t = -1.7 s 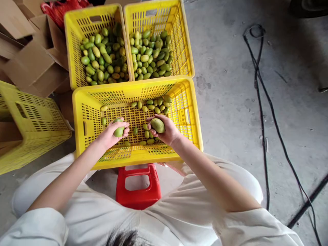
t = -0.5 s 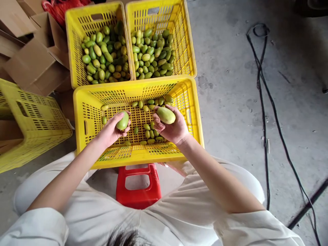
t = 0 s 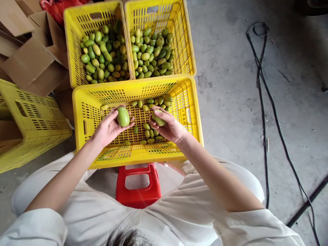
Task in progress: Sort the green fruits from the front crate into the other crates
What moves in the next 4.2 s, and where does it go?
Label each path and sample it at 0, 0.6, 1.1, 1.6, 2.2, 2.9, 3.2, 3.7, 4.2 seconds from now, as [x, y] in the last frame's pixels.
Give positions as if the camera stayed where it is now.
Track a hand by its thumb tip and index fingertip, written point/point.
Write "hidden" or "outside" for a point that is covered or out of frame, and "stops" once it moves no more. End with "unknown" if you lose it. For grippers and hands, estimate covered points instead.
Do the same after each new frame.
plump green mango: [123, 116] [132, 129] [122, 133] [121, 123] [116, 114] [123, 120] [126, 131] [123, 117] [119, 127]
oblong green mango: [158, 118] [151, 126] [150, 129] [156, 121] [168, 114] [156, 123] [153, 120] [151, 115] [152, 124]
left hand: [120, 110]/[123, 108] [134, 124]/[139, 122] [132, 121]/[128, 128] [127, 117]/[126, 115] [117, 105]/[117, 103] [124, 114]/[124, 110] [131, 124]/[130, 126] [121, 113]/[124, 105] [122, 118]/[119, 119]
right hand: [153, 111]/[154, 109] [143, 123]/[147, 121] [139, 127]/[144, 125] [148, 116]/[148, 118] [166, 98]/[161, 102] [147, 113]/[149, 116] [142, 119]/[147, 115] [147, 119]/[148, 108] [145, 116]/[149, 117]

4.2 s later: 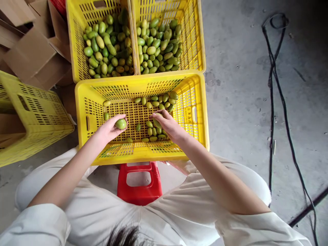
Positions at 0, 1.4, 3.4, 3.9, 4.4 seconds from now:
plump green mango: [121, 124] [120, 130] [99, 27] stops
oblong green mango: [157, 122] [160, 139] hidden hidden hidden
olive-green mango: [153, 139] [153, 139] [153, 139] [152, 139] [147, 136]
left hand: [125, 115]/[123, 115] [115, 131]/[116, 131] [135, 140]/[131, 133] unknown
right hand: [150, 113]/[154, 114] [158, 136]/[160, 134] [149, 146]/[147, 143] [154, 143]/[150, 136] [147, 137]/[145, 133]

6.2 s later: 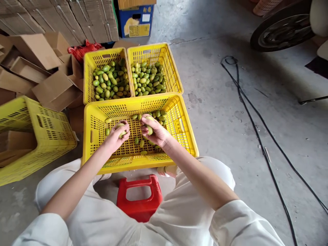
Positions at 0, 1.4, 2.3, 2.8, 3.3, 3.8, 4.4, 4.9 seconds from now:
small yellow-green mango: [121, 131] [120, 130] [123, 128] [125, 137] [121, 131] [118, 120] [127, 121] [129, 140]
olive-green mango: [149, 127] [150, 127] [145, 129] [144, 133] [144, 127] [145, 118] [153, 117] [143, 131]
left hand: [130, 125]/[127, 126] [130, 129]/[127, 128] [122, 121]/[125, 123] [132, 129]/[130, 133] [130, 126]/[126, 127] [119, 116]/[117, 115] [125, 122]/[126, 115] [134, 129]/[135, 135]
right hand: [141, 119]/[145, 118] [143, 115]/[145, 122] [144, 120]/[141, 119] [134, 128]/[139, 128] [139, 124]/[138, 118] [148, 114]/[146, 108] [154, 111]/[152, 110] [140, 116]/[136, 126]

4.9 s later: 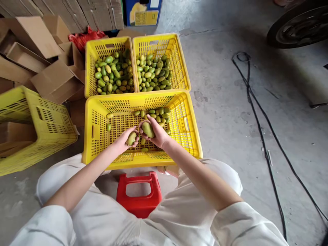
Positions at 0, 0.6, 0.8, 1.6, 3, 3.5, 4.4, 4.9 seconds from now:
small yellow-green mango: [132, 138] [132, 133] [130, 125] [131, 125] [124, 121] [127, 132] [114, 112] [115, 120]
olive-green mango: [148, 129] [148, 132] [147, 122] [149, 120] [148, 121] [152, 127] [155, 115] [154, 125]
left hand: [138, 127]/[138, 133] [142, 129]/[137, 131] [131, 118]/[135, 121] [130, 120]/[132, 119] [124, 115]/[127, 115] [132, 119]/[133, 128] [114, 108]/[115, 106] [116, 106]/[120, 115]
right hand: [145, 114]/[140, 124] [139, 119]/[142, 127] [148, 115]/[145, 115] [151, 114]/[149, 111] [149, 117]/[147, 114] [148, 114]/[146, 120] [157, 109]/[155, 105] [149, 108]/[147, 118]

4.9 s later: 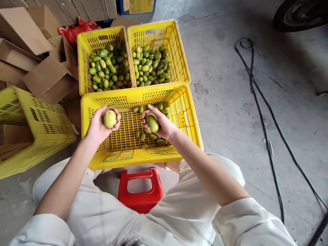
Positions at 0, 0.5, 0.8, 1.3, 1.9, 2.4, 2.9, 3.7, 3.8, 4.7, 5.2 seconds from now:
small yellow-green mango: [110, 119] [124, 131] [120, 117] [123, 131] [127, 132] [122, 126] [123, 118] [127, 126] [122, 125] [118, 126] [120, 126]
olive-green mango: [152, 122] [151, 124] [149, 116] [151, 126] [148, 128] [148, 119] [151, 119] [151, 116] [156, 121] [155, 121] [152, 125]
left hand: [110, 103]/[115, 113] [136, 128]/[129, 129] [116, 108]/[121, 111] [130, 116]/[131, 128] [137, 129]/[132, 129] [131, 123]/[129, 121] [121, 114]/[123, 111] [128, 118]/[132, 116] [126, 116]/[130, 120] [127, 117]/[124, 118] [130, 122]/[125, 122]
right hand: [145, 105]/[144, 115] [140, 119]/[145, 119] [150, 105]/[145, 107] [141, 112]/[142, 118] [137, 125]/[140, 123] [145, 112]/[145, 111] [152, 108]/[151, 108] [150, 109]/[147, 104] [148, 111]/[149, 106] [150, 107]/[147, 113] [141, 116]/[147, 117]

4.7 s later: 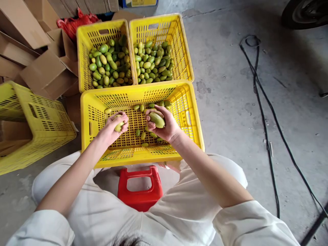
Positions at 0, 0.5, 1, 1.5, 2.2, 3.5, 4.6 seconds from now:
small yellow-green mango: [118, 124] [120, 124] [118, 116] [118, 120] [115, 118] [125, 118] [123, 128]
olive-green mango: [157, 120] [154, 125] [153, 117] [152, 113] [155, 110] [156, 108] [156, 122]
left hand: [128, 116]/[125, 117] [131, 121]/[126, 121] [119, 105]/[122, 107] [123, 112]/[123, 111] [117, 107]/[120, 112] [124, 113]/[127, 111] [135, 121]/[130, 123]
right hand: [152, 105]/[149, 112] [143, 115]/[149, 116] [148, 115]/[149, 103] [153, 107]/[148, 102] [157, 105]/[156, 99] [160, 96]/[151, 100] [148, 109]/[149, 114]

